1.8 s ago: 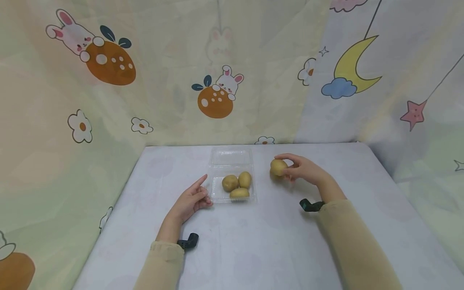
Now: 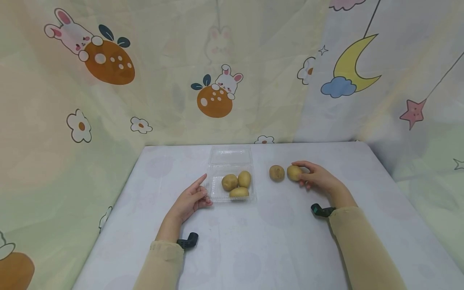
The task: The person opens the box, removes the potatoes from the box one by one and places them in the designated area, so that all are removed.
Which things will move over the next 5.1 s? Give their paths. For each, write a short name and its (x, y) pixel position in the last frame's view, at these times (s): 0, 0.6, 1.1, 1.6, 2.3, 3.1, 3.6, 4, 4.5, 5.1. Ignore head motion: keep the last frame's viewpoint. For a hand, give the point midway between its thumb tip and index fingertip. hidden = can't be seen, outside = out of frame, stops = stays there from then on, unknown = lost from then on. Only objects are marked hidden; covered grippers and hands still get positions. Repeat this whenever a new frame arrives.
right hand: (297, 171) (297, 171) (297, 171) (297, 171) (298, 170) (298, 170) (300, 169) (301, 165) (287, 161) (262, 166)

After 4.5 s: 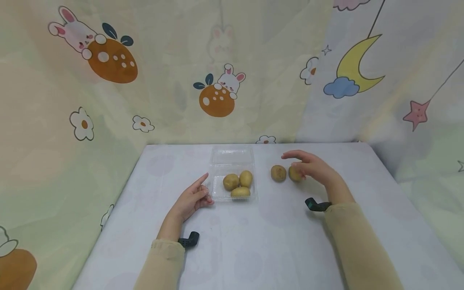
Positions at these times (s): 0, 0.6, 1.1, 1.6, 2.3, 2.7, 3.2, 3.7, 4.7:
right hand: (289, 161) (264, 166) (249, 171) (239, 173) (229, 177) (225, 179) (223, 182) stops

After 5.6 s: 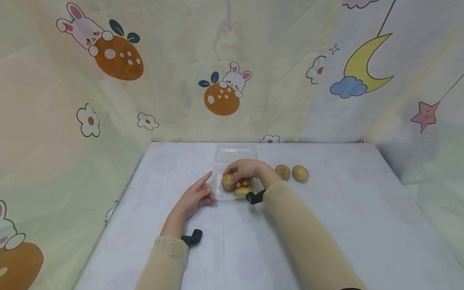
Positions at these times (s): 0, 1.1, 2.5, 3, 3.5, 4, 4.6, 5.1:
round brownish potato: (229, 182) (234, 174) (267, 168) (283, 169) (297, 170) (311, 169) (319, 172) (320, 174)
right hand: (227, 182) (233, 175) (268, 168) (284, 167) (299, 169) (313, 167) (322, 170) (322, 172)

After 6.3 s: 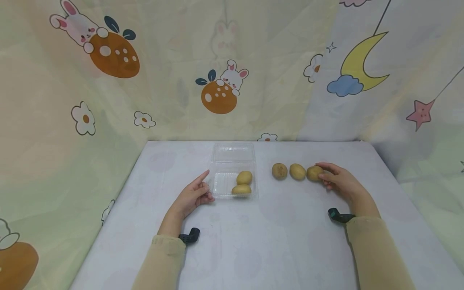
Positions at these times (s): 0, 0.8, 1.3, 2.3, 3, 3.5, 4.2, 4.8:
right hand: (320, 171) (322, 169) (323, 169) (324, 160) (303, 151) (281, 152) (253, 160) (241, 167)

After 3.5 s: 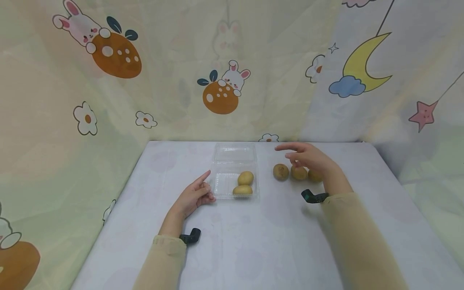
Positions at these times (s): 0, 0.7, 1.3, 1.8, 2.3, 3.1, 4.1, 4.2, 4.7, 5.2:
oval yellow potato: (246, 178) (246, 178) (246, 178) (243, 179) (235, 181) (231, 182) (227, 183) stops
right hand: (283, 153) (254, 160) (242, 168) (237, 174) (230, 173) (226, 177) (224, 181) stops

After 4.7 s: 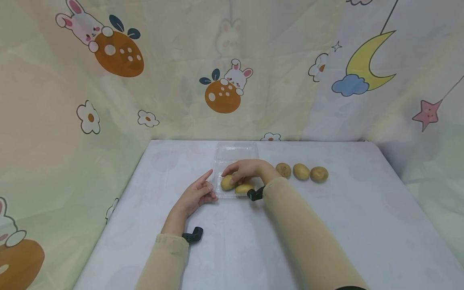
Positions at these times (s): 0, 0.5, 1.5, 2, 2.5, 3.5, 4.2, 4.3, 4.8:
oval yellow potato: (229, 183) (228, 182) (228, 182) (228, 175) (237, 170) (274, 172) (287, 182) (288, 184) (288, 190)
right hand: (227, 182) (227, 182) (227, 181) (228, 175) (237, 169) (276, 171) (291, 180) (291, 182) (291, 188)

